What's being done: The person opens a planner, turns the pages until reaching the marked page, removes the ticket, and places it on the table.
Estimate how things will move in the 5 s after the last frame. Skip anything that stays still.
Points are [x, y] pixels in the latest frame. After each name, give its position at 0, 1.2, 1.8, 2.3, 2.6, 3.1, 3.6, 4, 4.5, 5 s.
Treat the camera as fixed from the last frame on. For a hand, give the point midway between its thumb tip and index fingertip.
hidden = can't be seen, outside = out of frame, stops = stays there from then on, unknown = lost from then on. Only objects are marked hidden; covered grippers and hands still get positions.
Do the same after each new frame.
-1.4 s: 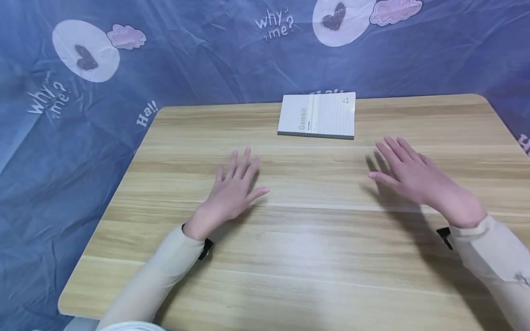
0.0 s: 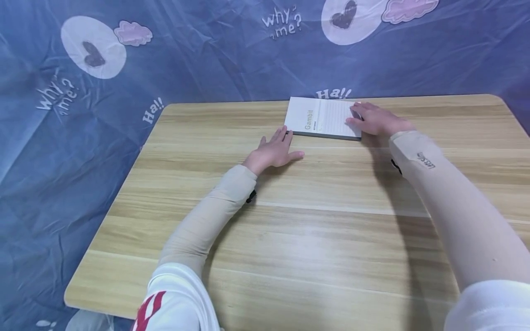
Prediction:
white Gambit notebook: [324, 119] [326, 143] [327, 161] [323, 173] stops
right hand: [357, 109] [372, 160] [365, 203] [355, 227] [355, 231] [355, 230] [353, 196] [356, 163] [356, 152] [336, 138]

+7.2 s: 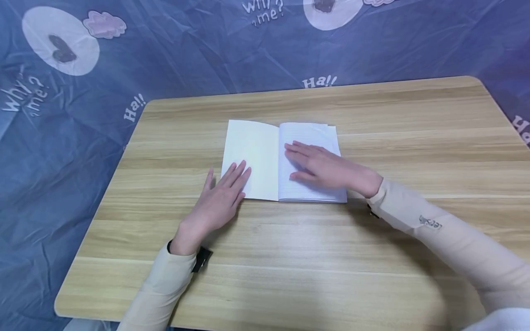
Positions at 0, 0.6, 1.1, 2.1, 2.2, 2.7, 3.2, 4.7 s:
right hand: [294, 164] [311, 130] [314, 125] [336, 138] [336, 142] [329, 147] [300, 153] [280, 189]

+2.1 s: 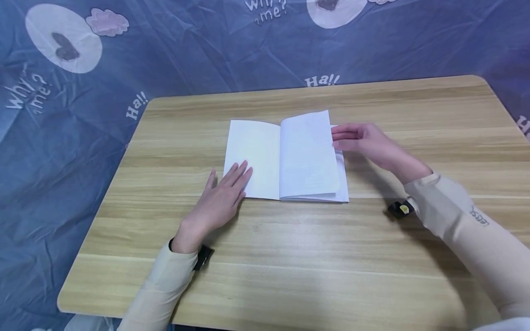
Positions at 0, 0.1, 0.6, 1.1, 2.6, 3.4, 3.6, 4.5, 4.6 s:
right hand: [338, 137] [338, 142] [332, 146] [302, 152] [282, 188] [306, 145] [312, 135] [318, 128] [319, 127]

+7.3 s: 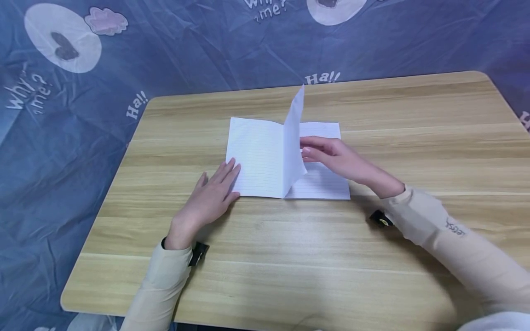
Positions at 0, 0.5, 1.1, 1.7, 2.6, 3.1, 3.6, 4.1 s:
right hand: [305, 145] [290, 165] [283, 180] [287, 170] [309, 132] [314, 126] [333, 120] [343, 127]

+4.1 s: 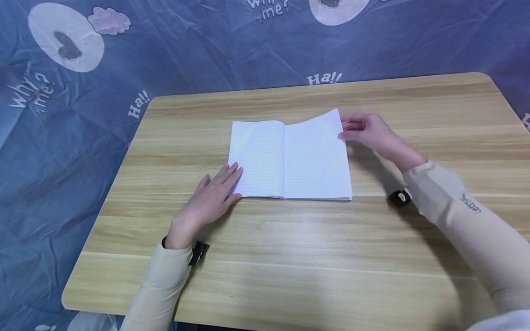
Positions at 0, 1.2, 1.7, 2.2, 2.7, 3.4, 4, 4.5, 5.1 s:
right hand: [345, 127] [304, 151] [284, 172] [280, 183] [286, 167] [310, 138] [311, 125] [328, 121] [340, 125]

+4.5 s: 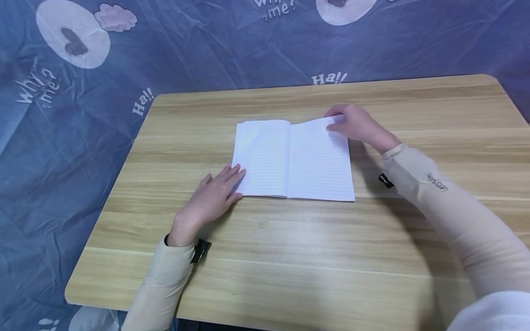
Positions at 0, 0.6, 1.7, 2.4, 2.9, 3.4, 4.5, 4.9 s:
right hand: [333, 121] [345, 126] [348, 141] [308, 149] [292, 165] [287, 177] [306, 144] [310, 133]

